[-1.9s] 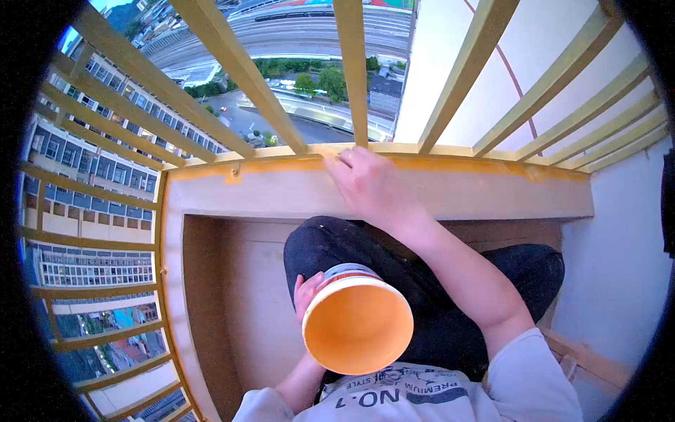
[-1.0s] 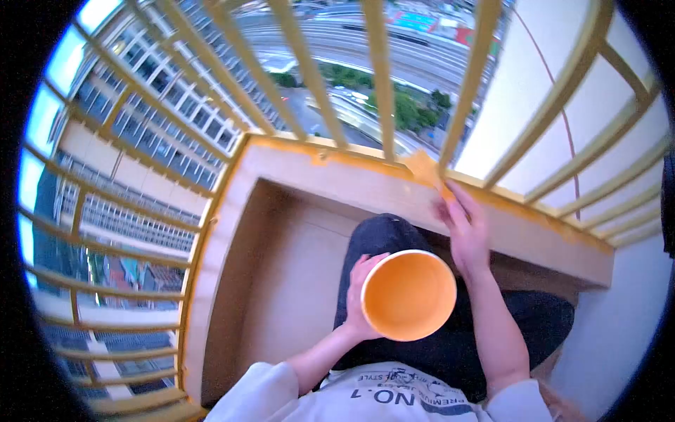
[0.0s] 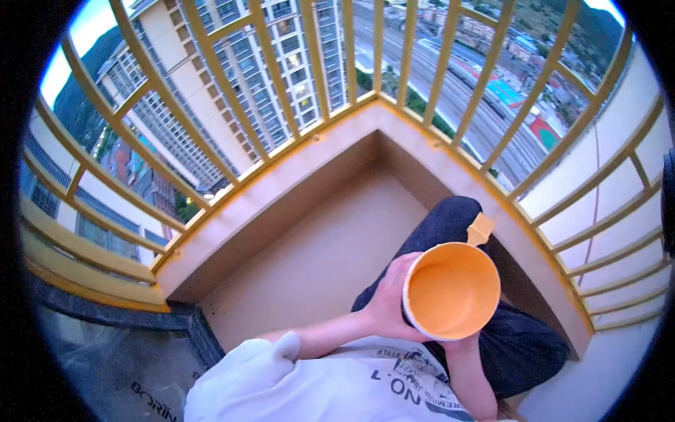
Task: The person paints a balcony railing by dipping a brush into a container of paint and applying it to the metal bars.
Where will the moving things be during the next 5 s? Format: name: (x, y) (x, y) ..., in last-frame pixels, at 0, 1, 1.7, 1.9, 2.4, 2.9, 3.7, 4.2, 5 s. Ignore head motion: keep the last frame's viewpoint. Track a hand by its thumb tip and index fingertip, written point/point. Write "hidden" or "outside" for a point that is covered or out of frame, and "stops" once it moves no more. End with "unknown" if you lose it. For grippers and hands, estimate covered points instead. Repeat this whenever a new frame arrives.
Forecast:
white paint tub with orange interior: (451, 291) (366, 108) (425, 176) (428, 219) (617, 64) hidden hidden hidden hidden
orange paintbrush: (476, 237) (358, 69) (416, 128) (426, 151) (544, 25) hidden hidden hidden hidden
left hand: (434, 331)/(427, 260) (292, 279)/(286, 256) (292, 275)/(286, 251) (294, 270)/(288, 247) outside unknown
right hand: (471, 273)/(449, 259) (381, 86)/(348, 77) (427, 149)/(391, 154) (442, 176)/(402, 178) (589, 34)/(535, 42) unknown

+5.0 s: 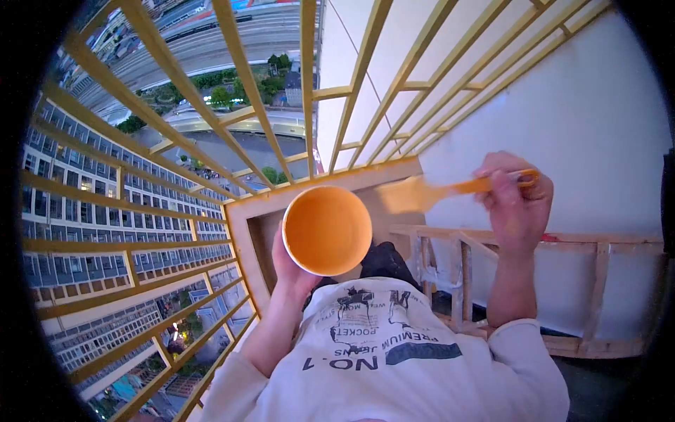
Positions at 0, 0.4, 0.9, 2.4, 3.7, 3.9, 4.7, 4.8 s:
white paint tub with orange interior: (327, 230) (363, 186) (369, 165) (294, 176) (310, 166) (320, 164) (351, 150) (351, 156)
orange paintbrush: (454, 189) (397, 151) (444, 72) outside (381, 108) (444, 78) (459, 68) (455, 51)
left hand: (280, 224)/(311, 206) (306, 184)/(338, 162) (327, 162)/(354, 144) (282, 162)/(313, 155) (290, 156)/(325, 147) (287, 155)/(319, 148) (315, 134)/(348, 126) (316, 141)/(347, 135)
right hand: (484, 176)/(476, 173) (398, 151)/(400, 140) (450, 83)/(450, 73) (430, 3)/outside (389, 109)/(380, 100) (446, 83)/(444, 76) (453, 74)/(452, 63) (456, 62)/(455, 51)

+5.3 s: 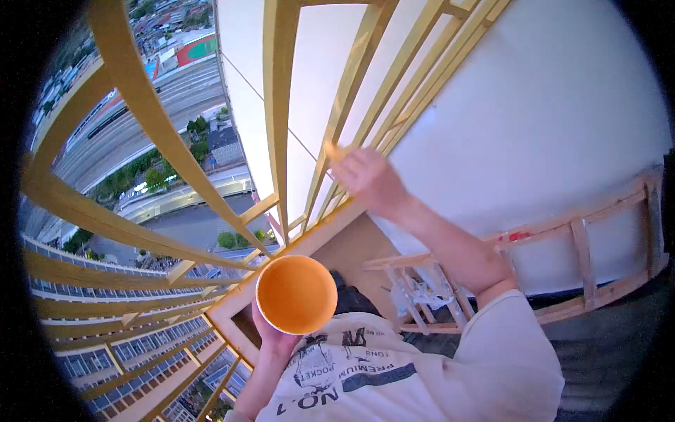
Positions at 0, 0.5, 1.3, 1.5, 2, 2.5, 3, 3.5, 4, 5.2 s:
white paint tub with orange interior: (296, 294) (292, 297) (285, 301) (284, 300) (278, 310) (276, 322) (280, 334) (279, 346) stops
orange paintbrush: (337, 159) (327, 153) (337, 142) (351, 101) (337, 163) (352, 136) (315, 168) (323, 146) (309, 158) (321, 189)
right hand: (347, 167)/(334, 151) (333, 154)/(329, 148) (343, 149)/(342, 139) (345, 142)/(344, 134) (342, 175)/(334, 168) (364, 168)/(353, 158) (319, 170)/(320, 166) (325, 156)/(324, 150) (312, 155)/(317, 156) (330, 177)/(328, 172)

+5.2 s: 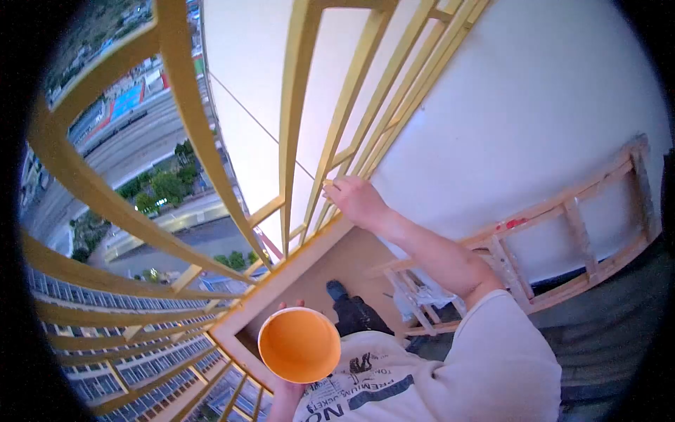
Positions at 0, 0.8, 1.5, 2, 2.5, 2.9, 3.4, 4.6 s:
white paint tub with orange interior: (299, 344) (358, 267) (386, 236) (343, 288) (328, 307) (328, 306) (334, 314) (328, 321)
orange paintbrush: (328, 186) (464, 152) (430, 189) (366, 137) (370, 127) (377, 145) (362, 140) (376, 133)
left hand: (275, 329)/(285, 305) (321, 267)/(346, 244) (339, 236)/(359, 215) (305, 280)/(322, 260) (301, 286)/(313, 271) (300, 287)/(309, 271) (308, 291)/(318, 279) (302, 296)/(318, 281)
right hand: (336, 174)/(333, 169) (466, 148)/(461, 147) (428, 187)/(428, 181) (373, 147)/(368, 135) (369, 141)/(369, 133) (374, 149)/(374, 142) (362, 158)/(360, 145) (372, 146)/(373, 142)

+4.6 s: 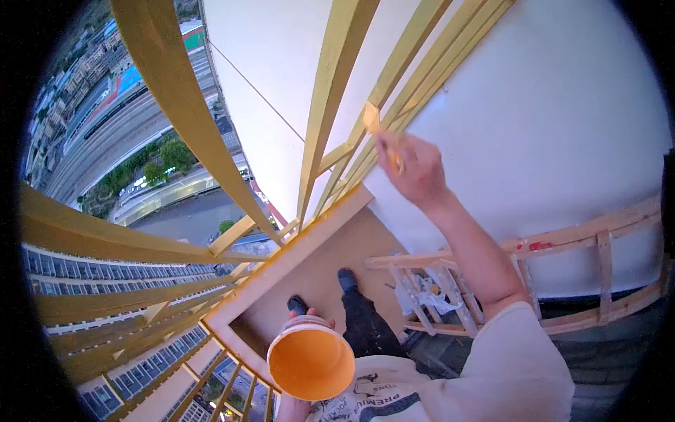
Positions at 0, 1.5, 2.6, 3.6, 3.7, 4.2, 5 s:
white paint tub with orange interior: (310, 359) (319, 354) (413, 345) outside outside (341, 405) (303, 398)
orange paintbrush: (382, 135) (369, 146) (428, 235) hidden (147, 1) (269, 231) outside
left hand: (282, 329)/(301, 311) (294, 328)/(315, 313) (390, 366)/(399, 327) outside/(357, 420) outside/(351, 413) (314, 421)/(329, 372) (255, 414)/(265, 384)
right hand: (374, 154)/(375, 149) (366, 159)/(376, 156) (431, 229)/(418, 232) unknown

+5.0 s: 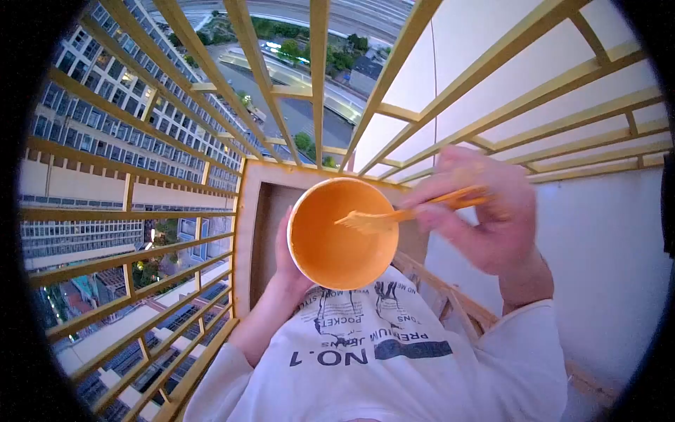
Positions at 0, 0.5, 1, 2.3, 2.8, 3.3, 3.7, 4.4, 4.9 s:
white paint tub with orange interior: (343, 233) (305, 217) (324, 206) (264, 171) (300, 206) (279, 221) (255, 224) (251, 217) (254, 229)
orange paintbrush: (406, 214) (306, 199) (460, 71) (402, 108) (399, 108) (378, 112) (380, 111) (427, 34) (396, 61)
left hand: (290, 208)/(331, 197) (253, 184)/(293, 177) (295, 178)/(336, 182) (242, 164)/(294, 152) (284, 184)/(344, 192) (268, 196)/(313, 194) (243, 203)/(285, 200) (241, 197)/(280, 202) (236, 198)/(266, 199)
right hand: (419, 213)/(415, 195) (303, 203)/(300, 194) (455, 104)/(461, 78) (405, 122)/(400, 110) (394, 125)/(394, 115) (384, 127)/(383, 113) (379, 124)/(377, 110) (418, 74)/(413, 53) (381, 96)/(376, 74)

